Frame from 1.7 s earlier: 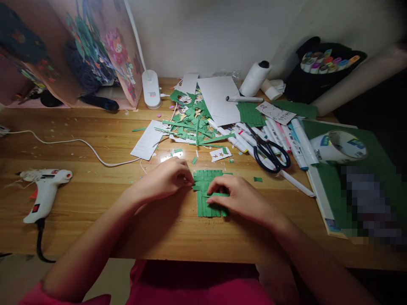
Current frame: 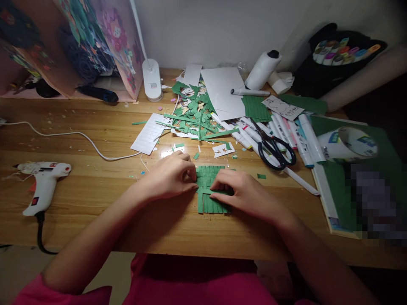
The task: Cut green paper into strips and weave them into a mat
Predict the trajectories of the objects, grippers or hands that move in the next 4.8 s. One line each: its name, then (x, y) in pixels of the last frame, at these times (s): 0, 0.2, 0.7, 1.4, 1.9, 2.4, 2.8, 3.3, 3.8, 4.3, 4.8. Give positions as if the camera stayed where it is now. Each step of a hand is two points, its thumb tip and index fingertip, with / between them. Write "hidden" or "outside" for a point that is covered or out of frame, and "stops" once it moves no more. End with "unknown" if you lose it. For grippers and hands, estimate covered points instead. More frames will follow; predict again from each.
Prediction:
left hand: (197, 186)/(192, 183) (198, 186)/(192, 182) (199, 184)/(194, 182) (194, 180)/(199, 185) (195, 182)/(200, 186) (199, 183)/(199, 186) (208, 193)/(200, 190) (202, 188)/(197, 192) (205, 190)/(200, 192) (205, 186)/(204, 183) (208, 189)/(205, 190)
right hand: (213, 195)/(215, 194) (213, 194)/(216, 195) (211, 194)/(215, 194) (210, 191)/(215, 192) (210, 190)/(215, 192) (210, 191)/(213, 190) (214, 180)/(210, 188) (213, 201)/(210, 188) (211, 181)/(212, 177) (221, 190)/(218, 185) (222, 189)/(219, 189)

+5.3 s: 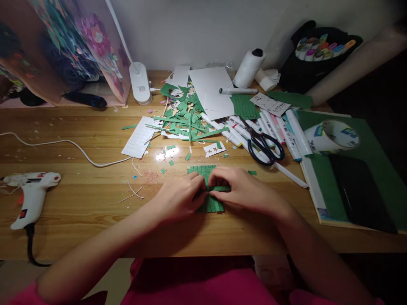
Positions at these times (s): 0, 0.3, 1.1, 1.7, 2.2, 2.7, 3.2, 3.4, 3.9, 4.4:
green paper strip: (207, 191) (207, 190) (207, 186) (208, 185) (211, 187) (212, 187) (213, 184) (212, 186) stops
left hand: (205, 192)/(200, 191) (208, 190)/(202, 189) (205, 189)/(201, 189) (208, 192)/(203, 191) (207, 188)/(205, 183) (206, 186)/(206, 186) (205, 194)/(210, 193) (209, 193)/(209, 192) (215, 194)/(208, 190) (215, 192)/(211, 191)
right hand: (213, 190)/(212, 189) (210, 198)/(207, 177) (215, 189)/(208, 183) (211, 171)/(213, 169) (235, 158)/(232, 161) (323, 158)/(354, 159) (226, 189)/(223, 181) (224, 191)/(221, 184) (225, 190)/(228, 189) (225, 189)/(227, 189)

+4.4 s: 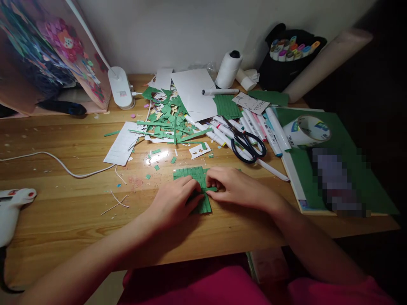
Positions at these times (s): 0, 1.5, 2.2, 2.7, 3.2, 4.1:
green paper strip: (201, 191) (200, 191) (194, 192) stops
left hand: (201, 195)/(198, 194) (203, 197)/(197, 194) (204, 220)/(206, 217) (204, 227)/(209, 216) (213, 228)/(209, 218) (163, 155)/(167, 146)
right hand: (211, 191)/(213, 191) (210, 178)/(207, 172) (206, 193)/(207, 192) (204, 191)/(209, 195) (194, 193)/(193, 194) (204, 177)/(204, 182)

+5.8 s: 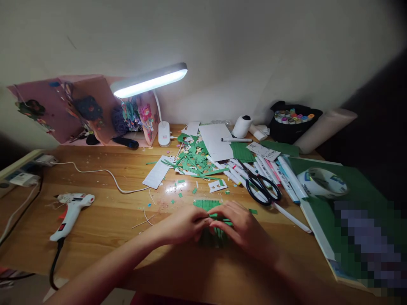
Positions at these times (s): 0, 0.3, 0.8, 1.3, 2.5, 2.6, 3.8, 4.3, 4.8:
green paper strip: (215, 217) (211, 209) (210, 221) (207, 225) (209, 229) (210, 228) stops
left hand: (213, 222)/(207, 237) (206, 212)/(207, 227) (211, 217)/(207, 233) (196, 204)/(192, 208) (197, 225)/(198, 232) (196, 225)/(197, 231) (198, 225)/(194, 227) stops
right hand: (213, 222)/(209, 218) (217, 208)/(215, 208) (213, 215)/(211, 218) (207, 230)/(205, 231) (204, 230)/(202, 232) (205, 228)/(202, 229) (206, 244)/(199, 220) (210, 238)/(202, 228) (205, 226)/(206, 227)

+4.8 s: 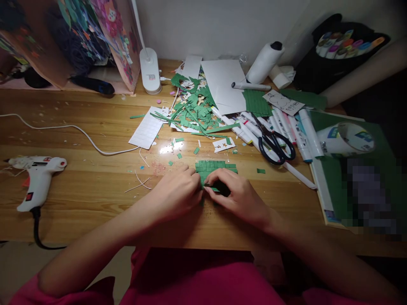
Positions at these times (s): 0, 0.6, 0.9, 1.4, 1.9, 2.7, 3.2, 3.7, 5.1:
green paper strip: (211, 188) (211, 189) (211, 188) (214, 189) (216, 190) (211, 189) (215, 189) (216, 185) (220, 187)
left hand: (201, 188)/(195, 190) (199, 187)/(195, 189) (203, 189)/(196, 189) (201, 188)/(195, 191) (201, 186)/(194, 191) (189, 180)/(178, 190) (208, 193)/(202, 195) (209, 191)/(203, 190) (215, 195)/(205, 193)
right hand: (209, 188)/(210, 190) (212, 189)/(212, 189) (211, 185)/(211, 187) (225, 180)/(213, 190) (214, 193)/(211, 194) (214, 193)/(213, 193) (216, 193)/(216, 192) (220, 201)/(214, 186) (222, 179)/(216, 173)

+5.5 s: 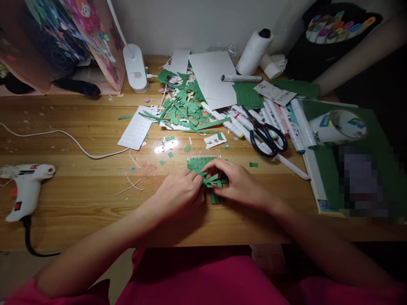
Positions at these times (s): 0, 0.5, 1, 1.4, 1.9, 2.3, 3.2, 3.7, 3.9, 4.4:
left hand: (202, 189)/(197, 189) (204, 188)/(198, 189) (203, 189)/(202, 187) (206, 186)/(202, 187) (212, 188)/(206, 188) (211, 187)/(207, 187) (212, 188)/(207, 188) (212, 185)/(206, 186) (213, 186)/(208, 187) (214, 187)/(208, 187)
right hand: (213, 185)/(204, 176) (212, 173)/(213, 173) (217, 187)/(218, 189) (220, 188)/(226, 183) (221, 195)/(217, 185) (221, 197)/(216, 184) (218, 171)/(210, 163) (222, 177)/(219, 181) (225, 185)/(223, 185) (221, 184)/(223, 186)

